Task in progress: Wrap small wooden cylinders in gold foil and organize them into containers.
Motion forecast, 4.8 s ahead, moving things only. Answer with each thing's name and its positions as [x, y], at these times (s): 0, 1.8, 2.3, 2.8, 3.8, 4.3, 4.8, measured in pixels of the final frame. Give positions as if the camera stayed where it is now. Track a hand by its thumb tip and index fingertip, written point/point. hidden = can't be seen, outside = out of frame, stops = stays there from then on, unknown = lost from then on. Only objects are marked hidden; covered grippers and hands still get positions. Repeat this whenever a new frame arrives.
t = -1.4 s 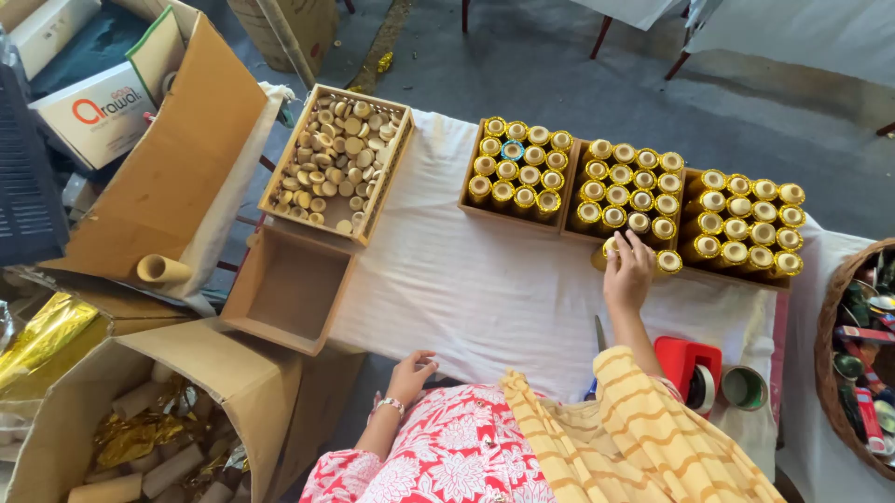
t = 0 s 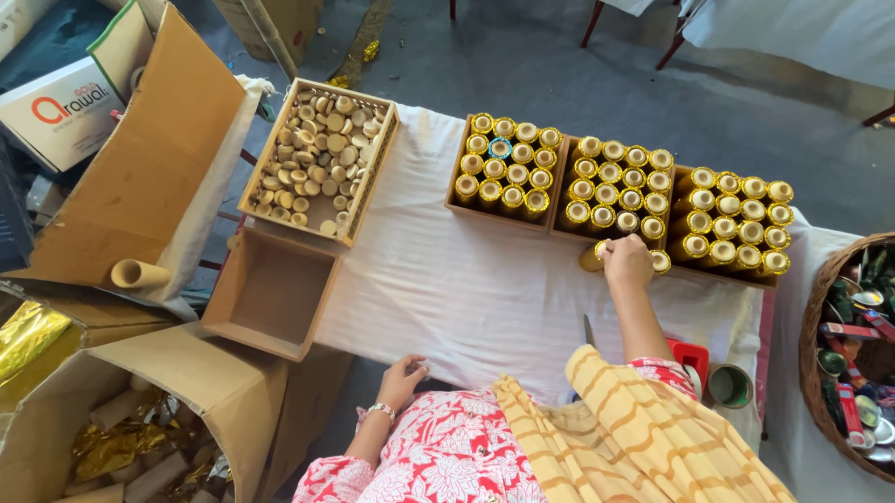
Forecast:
plain tan cylinder: hidden hidden hidden hidden [288, 379] [518, 346] [519, 342]
right hand: [599, 248]/[606, 245] [605, 390]/[613, 368] [604, 390]/[612, 369] [587, 378]/[591, 361] [407, 390]/[410, 332] [494, 352]/[512, 331] [510, 339]/[520, 324]

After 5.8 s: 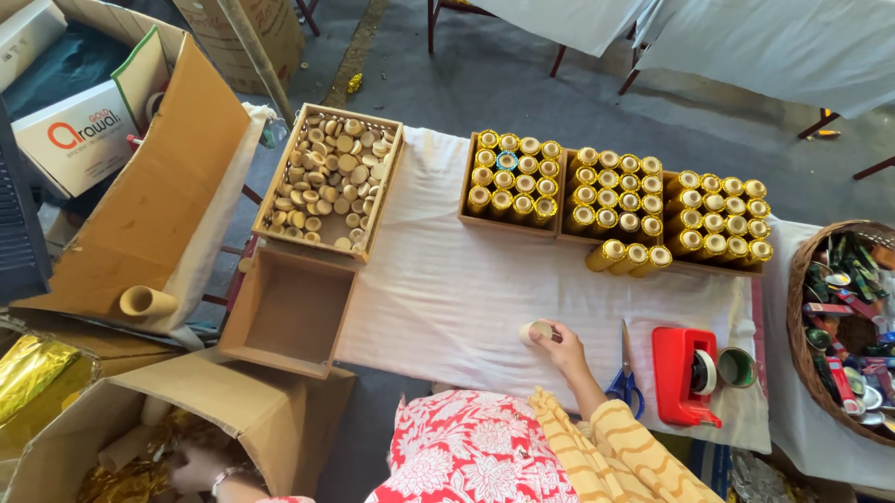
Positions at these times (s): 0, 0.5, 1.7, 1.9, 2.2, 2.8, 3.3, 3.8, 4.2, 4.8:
gold foil sheet: hidden [79, 456] [516, 326] [526, 333] [515, 339] [509, 338] [508, 335] [512, 336] [514, 335] [524, 338]
left hand: [177, 457]/[181, 456] outside [510, 366]/[511, 357] [519, 373]/[514, 351] [512, 360]/[504, 331] [502, 355]/[497, 340] [510, 361]/[505, 348] [514, 362]/[504, 356] [515, 361]/[506, 353] [514, 364]/[513, 357]
right hand: [532, 331]/[538, 322] [530, 328]/[537, 321] [525, 337]/[518, 331] [524, 345]/[524, 329] [519, 347]/[519, 329] [519, 346]/[521, 342] [519, 347]/[516, 340] [517, 348]/[514, 342] [520, 344]/[517, 339] [522, 343]/[520, 339]

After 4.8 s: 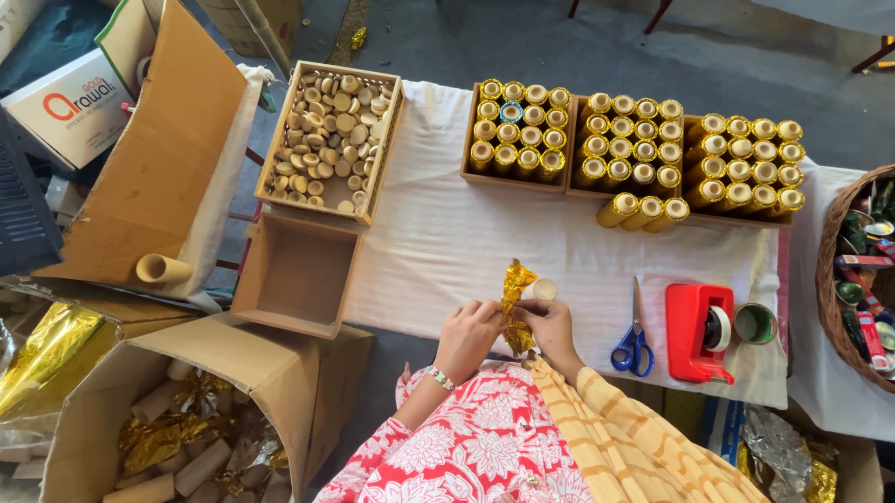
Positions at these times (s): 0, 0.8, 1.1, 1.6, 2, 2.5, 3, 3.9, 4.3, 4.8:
gold foil sheet: [516, 305] [499, 301] [491, 300] [500, 306] [490, 288] [494, 306] [487, 301] [484, 309] [477, 301] [487, 278]
left hand: [503, 331]/[502, 324] [482, 311]/[479, 308] [475, 311]/[463, 295] [480, 314]/[477, 294] [443, 302]/[438, 288] [470, 307]/[459, 284] [440, 299]/[444, 289] [432, 310]/[438, 289] [424, 304]/[419, 268] [461, 300]/[432, 286]
right hand: [516, 309]/[514, 305] [515, 307]/[511, 299] [511, 312]/[511, 304] [507, 306]/[523, 285] [533, 304]/[533, 287] [520, 305]/[516, 299] [537, 300]/[532, 296] [531, 305]/[525, 297] [524, 316]/[528, 286] [521, 305]/[540, 279]

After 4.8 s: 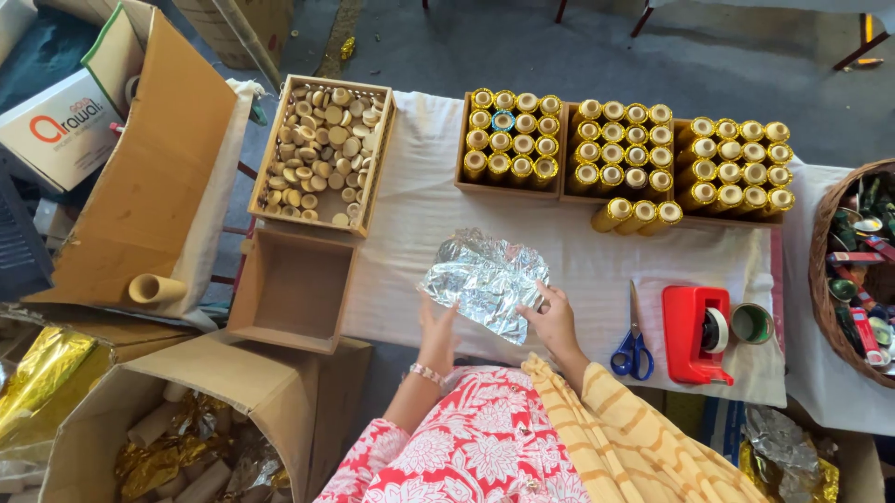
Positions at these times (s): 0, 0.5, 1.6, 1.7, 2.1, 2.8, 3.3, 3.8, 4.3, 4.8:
plain tan cylinder: [541, 297] [541, 299] [635, 324] [642, 327] [560, 292] [524, 300] [518, 303] [511, 311] stops
gold foil sheet: [484, 282] [459, 293] [575, 276] [558, 280] [534, 282] [533, 277] [527, 284] [524, 298] stops
left hand: [458, 305]/[429, 292] [474, 327]/[456, 295] [544, 306]/[565, 271] [534, 308]/[546, 278] [510, 310]/[512, 273] [487, 297]/[503, 277] [479, 302]/[500, 273] [482, 329]/[489, 293] [483, 324]/[489, 297] [487, 320]/[490, 303]
right hand: [518, 308]/[537, 281] [529, 312]/[535, 280] [653, 322]/[647, 313] [658, 323]/[655, 314] [553, 313]/[571, 283] [541, 317]/[536, 289] [529, 321]/[537, 293] [523, 325]/[532, 302] stops

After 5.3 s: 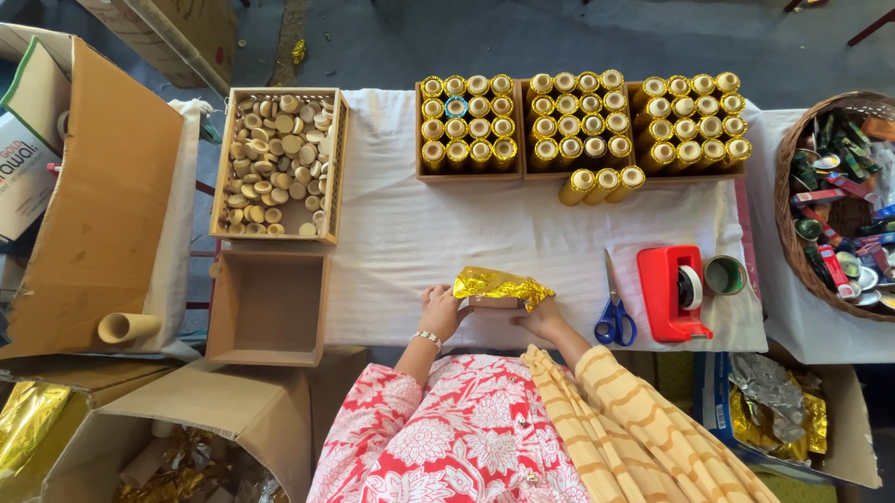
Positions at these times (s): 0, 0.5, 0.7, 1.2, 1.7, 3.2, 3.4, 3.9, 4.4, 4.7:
gold foil sheet: [501, 286] [501, 288] [500, 290] [501, 287] [502, 283] [504, 278] [500, 262] [497, 264] [499, 274] [494, 273]
left hand: [471, 309]/[468, 293] [474, 310]/[473, 292] [475, 313]/[473, 295] [472, 305]/[466, 290] [462, 289]/[456, 289] [475, 292]/[476, 275] [474, 292]/[476, 278] [475, 307]/[475, 281] [477, 312]/[476, 290] [477, 303]/[472, 287]
right hand: [508, 320]/[515, 290] [514, 308]/[519, 289] [514, 306]/[518, 295] [512, 294]/[518, 288] [511, 291]/[510, 280] [521, 300]/[522, 292] [511, 300]/[505, 282] [507, 300]/[504, 281] stops

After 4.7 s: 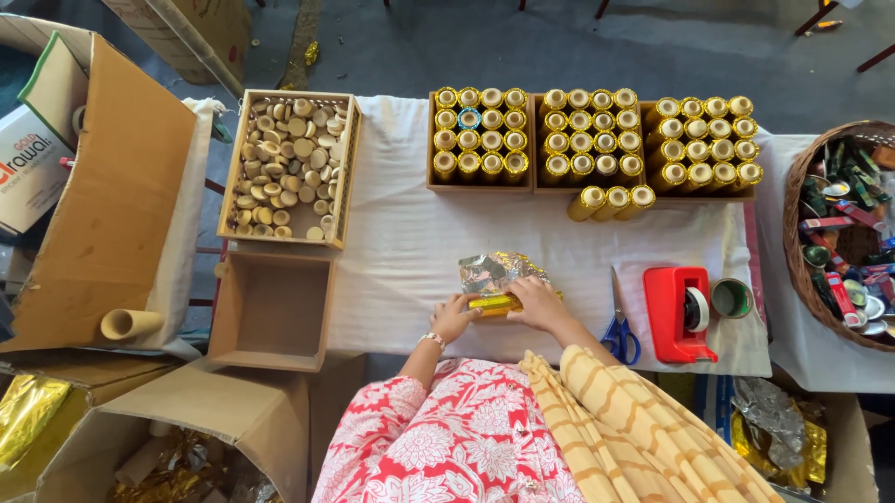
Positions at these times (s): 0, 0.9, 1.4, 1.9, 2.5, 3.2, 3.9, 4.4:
gold foil sheet: [499, 284] [495, 290] [492, 286] [492, 297] [488, 295] [489, 290] [486, 300] [490, 288]

